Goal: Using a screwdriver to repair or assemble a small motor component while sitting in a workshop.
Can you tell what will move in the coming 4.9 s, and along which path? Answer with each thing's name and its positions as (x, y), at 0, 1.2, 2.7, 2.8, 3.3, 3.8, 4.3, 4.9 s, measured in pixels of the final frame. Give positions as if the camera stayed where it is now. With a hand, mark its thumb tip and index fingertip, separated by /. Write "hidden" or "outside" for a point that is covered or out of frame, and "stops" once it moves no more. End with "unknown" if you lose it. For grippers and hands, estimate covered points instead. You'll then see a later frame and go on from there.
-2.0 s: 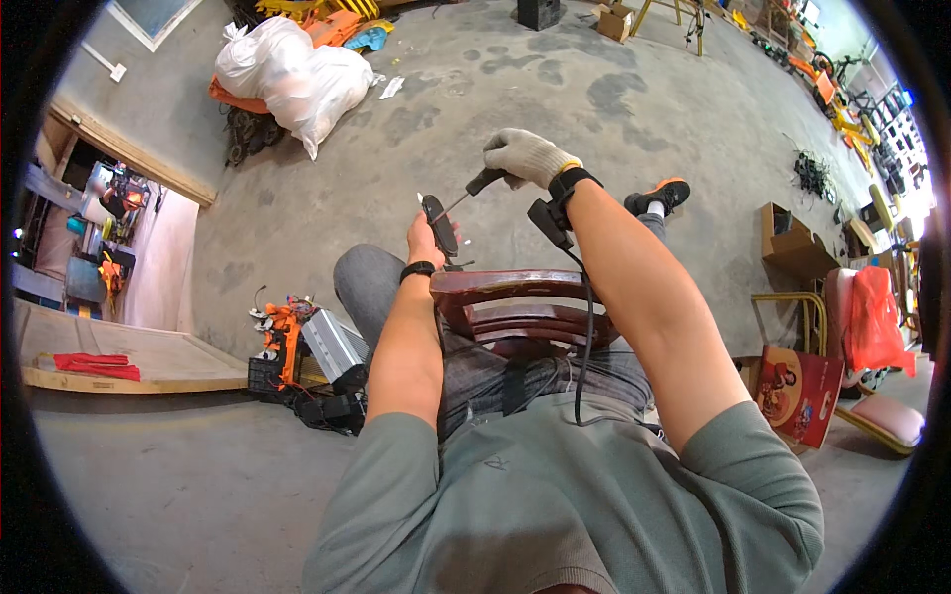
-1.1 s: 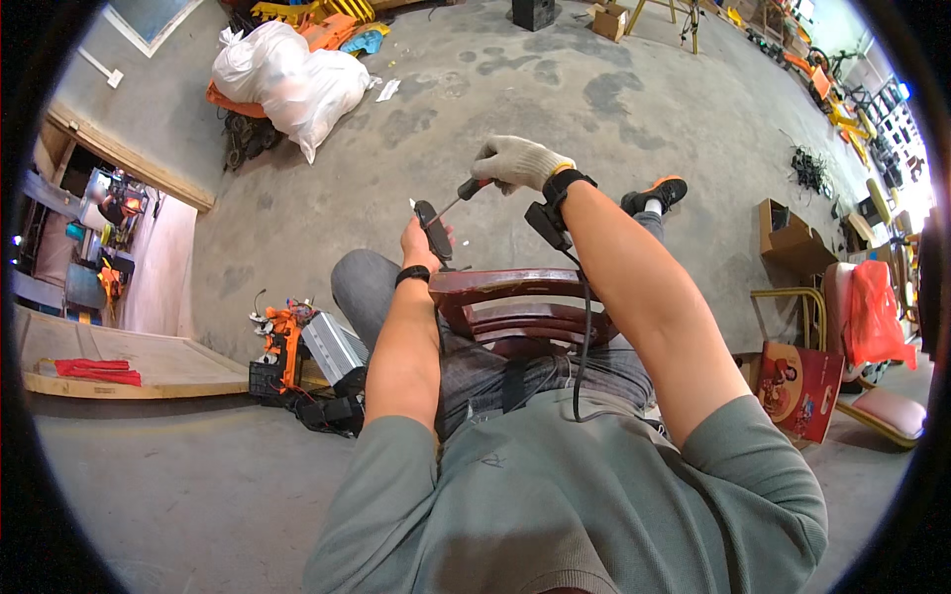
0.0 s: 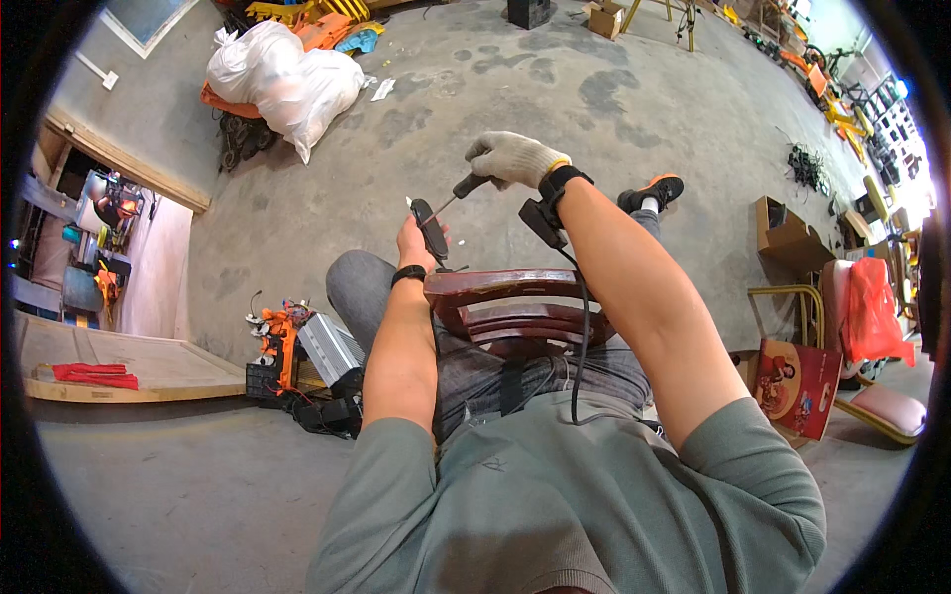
right hand: (476, 167)/(480, 163) (477, 167)/(488, 177) (470, 173)/(484, 179) (473, 169)/(486, 182) (472, 171)/(474, 162) (476, 166)/(484, 180) (475, 173)/(475, 164) (473, 160)/(485, 176)

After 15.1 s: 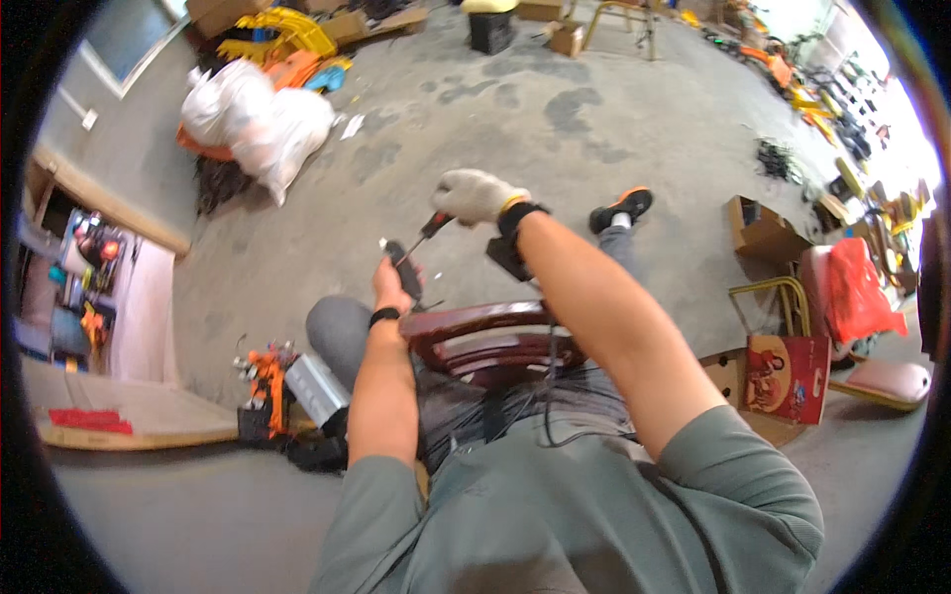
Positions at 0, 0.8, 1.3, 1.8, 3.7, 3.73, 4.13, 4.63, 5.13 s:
right hand: (438, 209)/(445, 210) (445, 212)/(445, 219) (439, 207)/(448, 215) (442, 207)/(446, 210) (445, 204)/(447, 209) (449, 208)/(450, 211) (446, 228)/(444, 203) (439, 213)/(442, 205) (448, 225)/(450, 213)

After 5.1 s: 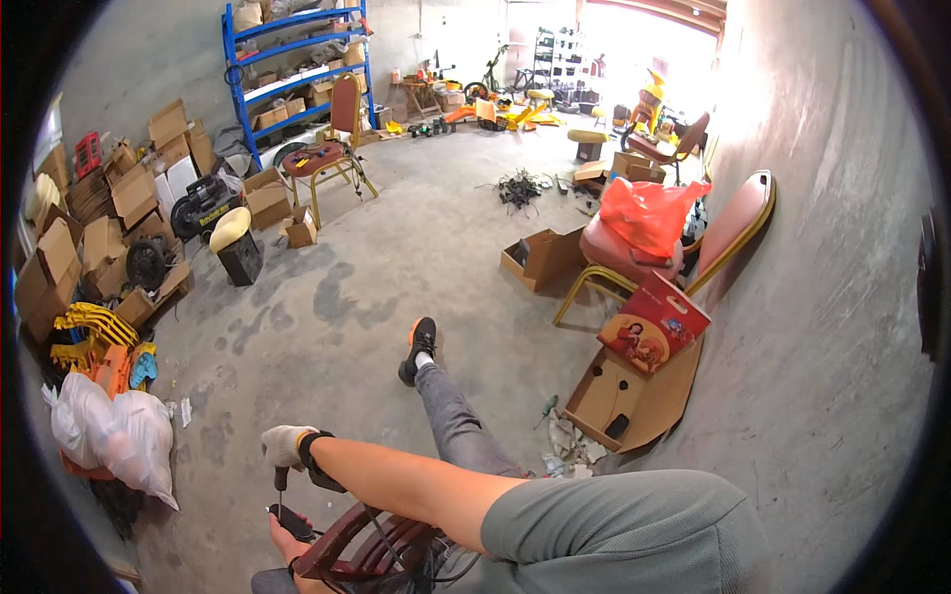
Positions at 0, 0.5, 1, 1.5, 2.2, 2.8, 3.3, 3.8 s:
left hand: (268, 512)/(287, 513) (265, 513)/(287, 512) (286, 503)/(298, 502) (272, 511)/(289, 505) (258, 514)/(277, 512) stops
right hand: (287, 473)/(284, 462) (285, 474)/(278, 467) (279, 476)/(280, 453) (272, 476)/(269, 457) (275, 473)/(281, 464) (280, 470)/(271, 463) (265, 452)/(268, 449) (277, 443)/(279, 442)

